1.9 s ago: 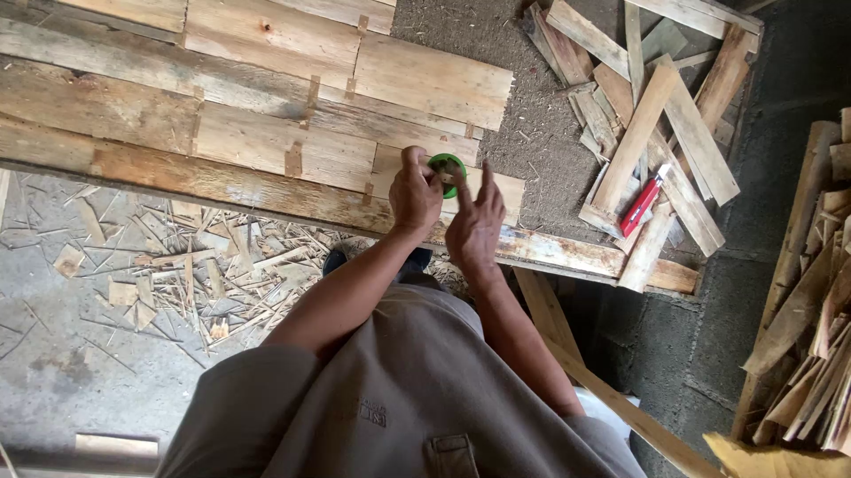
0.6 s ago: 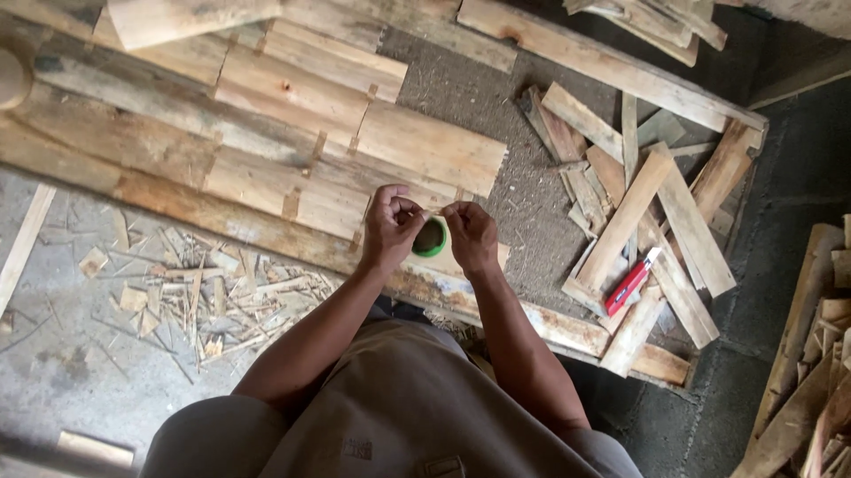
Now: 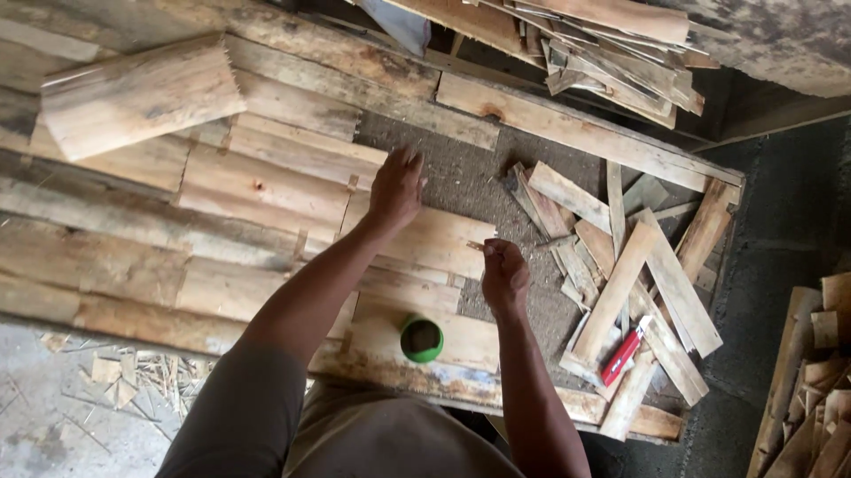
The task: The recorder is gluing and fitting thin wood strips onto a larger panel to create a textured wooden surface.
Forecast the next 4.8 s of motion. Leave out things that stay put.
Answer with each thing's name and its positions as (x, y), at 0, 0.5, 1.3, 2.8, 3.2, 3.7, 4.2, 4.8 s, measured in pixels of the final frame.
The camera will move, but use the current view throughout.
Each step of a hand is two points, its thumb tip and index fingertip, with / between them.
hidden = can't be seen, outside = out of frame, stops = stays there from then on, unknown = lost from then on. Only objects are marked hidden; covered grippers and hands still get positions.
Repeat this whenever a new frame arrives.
small brown tape strip: (476, 246) (461, 251) (476, 107) (492, 140) hidden hidden hidden (628, 318)
red utility knife: (622, 353) (622, 353) (622, 353) (622, 353) (622, 353) (622, 353) (636, 358) (670, 345)
long tan wood strip: (613, 291) (613, 291) (613, 291) (613, 291) (613, 291) (613, 291) (617, 300) (600, 250)
left hand: (424, 180)/(419, 151) (452, 136)/(453, 95) (450, 130)/(444, 98) (445, 137)/(439, 106) (443, 135)/(433, 102) (447, 144)/(434, 106) stops
right hand: (489, 246)/(489, 245) (473, 252)/(472, 250) (476, 105)/(477, 106) (497, 148)/(499, 148) (515, 134)/(513, 131) (589, 243)/(583, 241) (624, 365)/(673, 371) (662, 350)/(687, 354)

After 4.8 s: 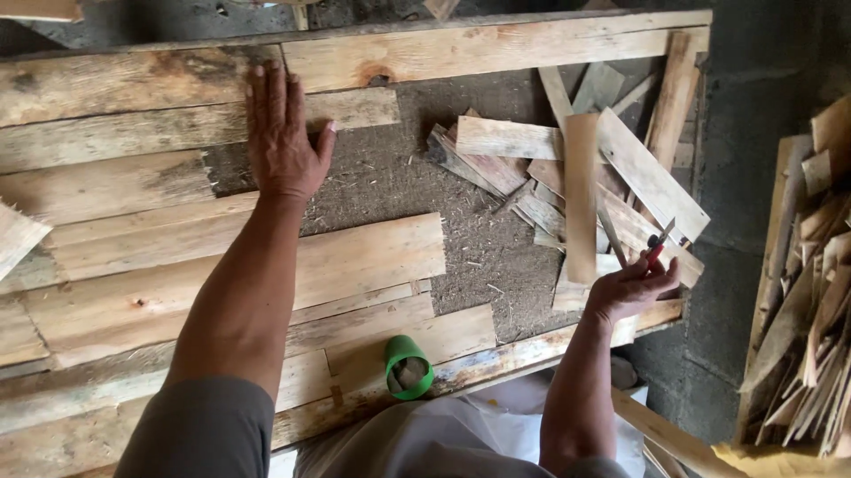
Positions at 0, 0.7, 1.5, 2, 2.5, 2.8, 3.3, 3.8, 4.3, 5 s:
small brown tape strip: (609, 232) (433, 70) (372, 45) (342, 48) (313, 52) (297, 54) (292, 49) (294, 50) (296, 45) hidden
red utility knife: (656, 250) (420, 111) (378, 80) (378, 181) (350, 193) stops
right hand: (648, 260)/(675, 261) (446, 104)/(449, 78) (395, 73)/(388, 45) (396, 158)/(400, 126) (365, 142)/(374, 128) (307, 48)/(311, 58) (301, 34)/(315, 52) (303, 41)/(311, 45) (307, 41)/(329, 41) (328, 63)/(300, 28)

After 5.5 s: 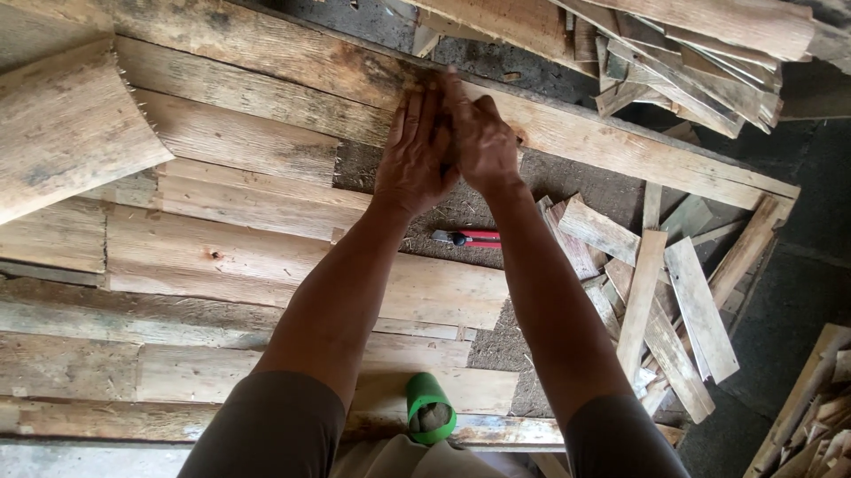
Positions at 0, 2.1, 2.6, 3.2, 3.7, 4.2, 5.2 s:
left hand: (467, 146)/(444, 93) (446, 134)/(434, 71) (324, 328)/(291, 306) (289, 455)/(291, 449) (220, 413)/(222, 410) (186, 345)/(194, 328) (192, 330)/(199, 326)

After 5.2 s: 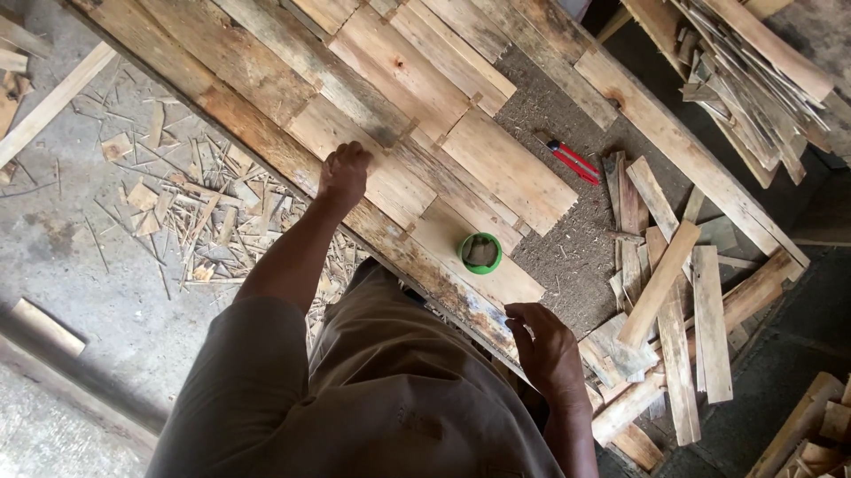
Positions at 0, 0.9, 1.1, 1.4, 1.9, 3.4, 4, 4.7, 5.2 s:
brown tape piece: hidden (365, 163) (364, 160) (368, 154) (404, 173) (429, 181) (461, 202) (491, 223) (484, 232)
torn brown tape scrap: hidden hidden hidden hidden hidden (390, 175) (393, 175) (389, 167) (398, 158)
left hand: (361, 164)/(365, 165) (355, 157)/(363, 156) (361, 153)/(359, 150) (369, 152)/(360, 151) (388, 163)/(389, 165) (378, 173)/(375, 172) (379, 164)/(379, 166) (369, 150)/(368, 152) (477, 218)/(475, 218)
right hand: (511, 319)/(509, 310) (507, 318)/(505, 305) (506, 318)/(505, 305) (501, 312)/(500, 299) (453, 218)/(450, 213) (432, 179)/(434, 165) (469, 204)/(476, 183) (500, 225)/(508, 211) (495, 234)/(507, 218)

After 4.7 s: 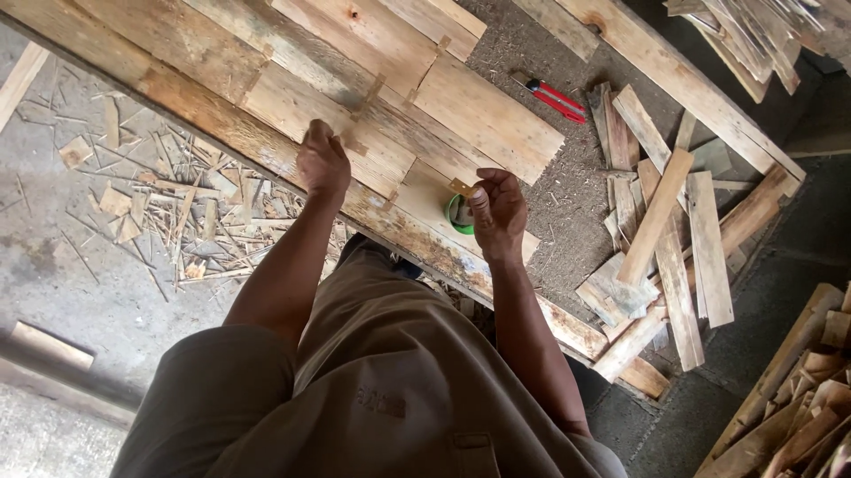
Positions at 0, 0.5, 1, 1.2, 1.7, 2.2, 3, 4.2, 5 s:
brown tape piece: (463, 189) (457, 198) (464, 200) (469, 194) (481, 195) (468, 197) (476, 210) (463, 196) (461, 199)
left hand: (329, 129)/(329, 131) (449, 185)/(446, 185) (456, 182)/(449, 164) (464, 177)/(459, 154) (469, 181)/(475, 151) (471, 196)/(448, 183) (463, 191)/(441, 178) (457, 194)/(447, 172) (455, 195)/(448, 173)
right hand: (472, 189)/(479, 173) (468, 200)/(480, 180) (490, 200)/(502, 189) (495, 201)/(501, 191) (493, 203)/(509, 198) (479, 204)/(499, 196) (487, 213)/(507, 209) (502, 228)/(492, 189) (481, 247)/(484, 191)

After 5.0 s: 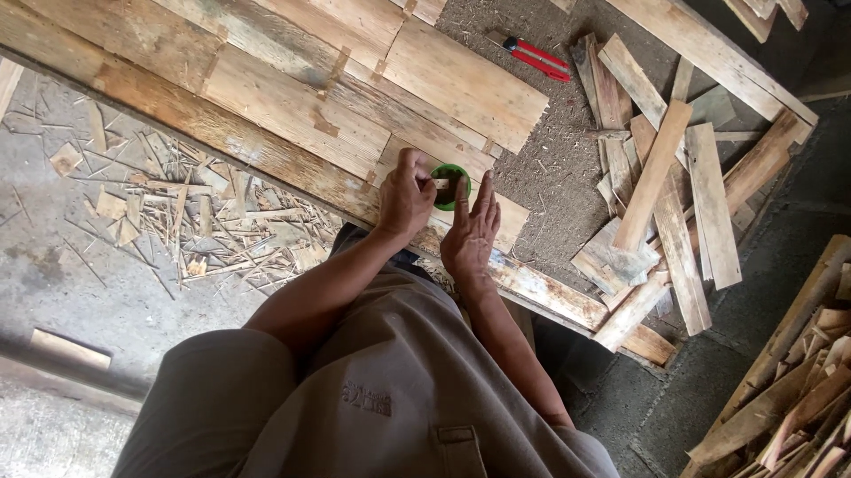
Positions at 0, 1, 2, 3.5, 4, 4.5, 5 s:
brown tape piece: (439, 183) (441, 149) outside (509, 5) outside (507, 3) (509, 6)
left hand: (433, 180)/(422, 158) (433, 148)/(417, 127) (494, 66)/(497, 16) (505, 60)/(498, 11) stops
right hand: (466, 231)/(462, 173) (454, 147)/(454, 147) (512, 3)/(515, 5) (499, 13)/(514, 10) (497, 2)/(516, 5) (496, 8)/(516, 8) (493, 16)/(517, 5)

